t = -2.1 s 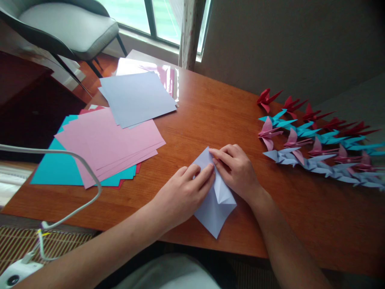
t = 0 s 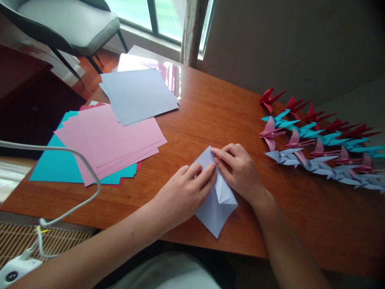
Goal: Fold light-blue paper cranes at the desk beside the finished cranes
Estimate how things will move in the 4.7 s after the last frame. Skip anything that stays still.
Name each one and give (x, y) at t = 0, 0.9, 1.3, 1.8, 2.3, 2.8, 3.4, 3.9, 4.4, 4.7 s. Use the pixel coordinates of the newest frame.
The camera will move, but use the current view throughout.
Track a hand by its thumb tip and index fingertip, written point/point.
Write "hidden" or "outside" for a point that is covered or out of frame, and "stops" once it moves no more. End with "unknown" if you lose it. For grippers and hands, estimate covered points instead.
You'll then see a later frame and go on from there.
right hand: (218, 160)/(210, 149) (217, 159)/(210, 147) (220, 155)/(212, 146) (220, 165)/(215, 155) (219, 166)/(217, 155) (212, 150)/(212, 140) (214, 140)/(213, 133) (219, 168)/(218, 151) (206, 139)/(210, 127) (213, 148)/(215, 137)

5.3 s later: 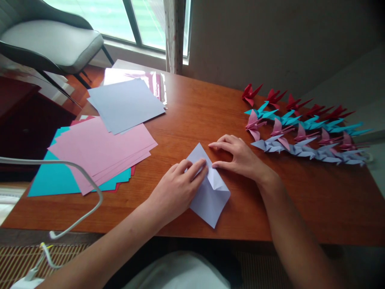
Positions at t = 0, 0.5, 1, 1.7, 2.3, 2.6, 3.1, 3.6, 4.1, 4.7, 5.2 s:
left hand: (196, 183)/(208, 169) (196, 182)/(207, 169) (198, 182)/(207, 170) (189, 170)/(181, 153) (187, 167)/(180, 148) (190, 168)/(188, 153) (197, 185)/(209, 172) (197, 185)/(210, 172) (193, 170)/(179, 152) (195, 170)/(184, 158) (203, 174)/(182, 162)
right hand: (211, 166)/(209, 149) (203, 147)/(205, 139) (203, 146)/(202, 137) (207, 158)/(204, 148) (207, 158)/(203, 149) (206, 159)/(204, 151) (211, 158)/(209, 154) (209, 160)/(207, 152) (208, 154)/(207, 148) stops

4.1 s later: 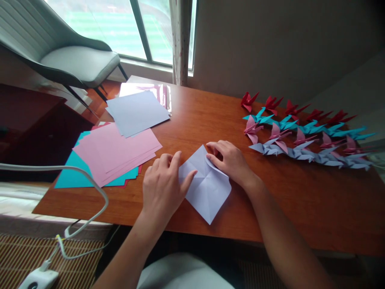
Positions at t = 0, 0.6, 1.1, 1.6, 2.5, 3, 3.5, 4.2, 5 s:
left hand: (193, 169)/(180, 153) (195, 170)/(185, 159) (203, 174)/(184, 162) (206, 175)/(189, 163) (197, 170)/(192, 167) (185, 158)/(181, 150) (195, 177)/(196, 157) (191, 173)/(190, 156) (173, 168)/(189, 151)

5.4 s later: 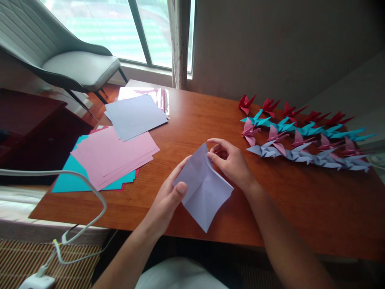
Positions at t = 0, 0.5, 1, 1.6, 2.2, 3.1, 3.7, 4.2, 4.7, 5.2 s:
partly folded light-blue paper: (203, 187) (205, 189) (202, 186) (205, 189) (209, 191) (210, 195) (206, 192) (201, 191) stops
left hand: (185, 178)/(193, 158) (189, 176)/(190, 162) (183, 177)/(187, 158) (185, 183)/(196, 159) (195, 184)/(203, 162) (209, 200)/(206, 168) (187, 191)/(201, 166) (178, 188)/(194, 163) (201, 196)/(198, 164) (203, 204)/(200, 167)
right hand: (208, 154)/(206, 143) (208, 157)/(204, 145) (209, 155)/(205, 144) (209, 156)/(204, 146) (209, 157)/(204, 150) (208, 170)/(205, 158) (200, 166)/(202, 150) (202, 164)/(200, 154) stops

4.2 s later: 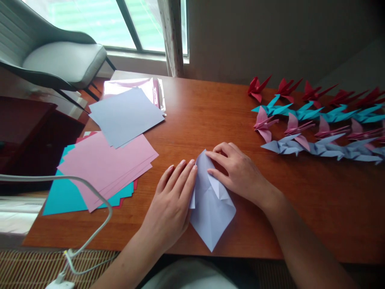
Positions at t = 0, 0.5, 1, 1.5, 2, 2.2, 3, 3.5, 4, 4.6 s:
left hand: (184, 198)/(199, 169) (210, 207)/(204, 170) (214, 217)/(207, 173) (217, 218)/(209, 173) unknown
right hand: (209, 169)/(205, 157) (209, 168)/(206, 156) (209, 168)/(205, 157) (210, 168)/(202, 154) (209, 168)/(202, 155) (209, 168)/(202, 155) (213, 174)/(204, 155) (213, 176)/(204, 151) (212, 175)/(204, 156) (213, 175)/(200, 169)

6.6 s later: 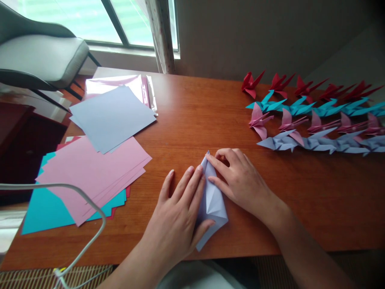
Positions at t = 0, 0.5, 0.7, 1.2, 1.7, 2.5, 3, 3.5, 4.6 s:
right hand: (211, 176)/(207, 156) (211, 176)/(205, 158) (211, 175)/(205, 157) (212, 176)/(206, 155) (212, 175)/(207, 155) (216, 177)/(210, 173) (221, 187)/(209, 177) (221, 187)/(208, 177) (214, 168)/(207, 156)

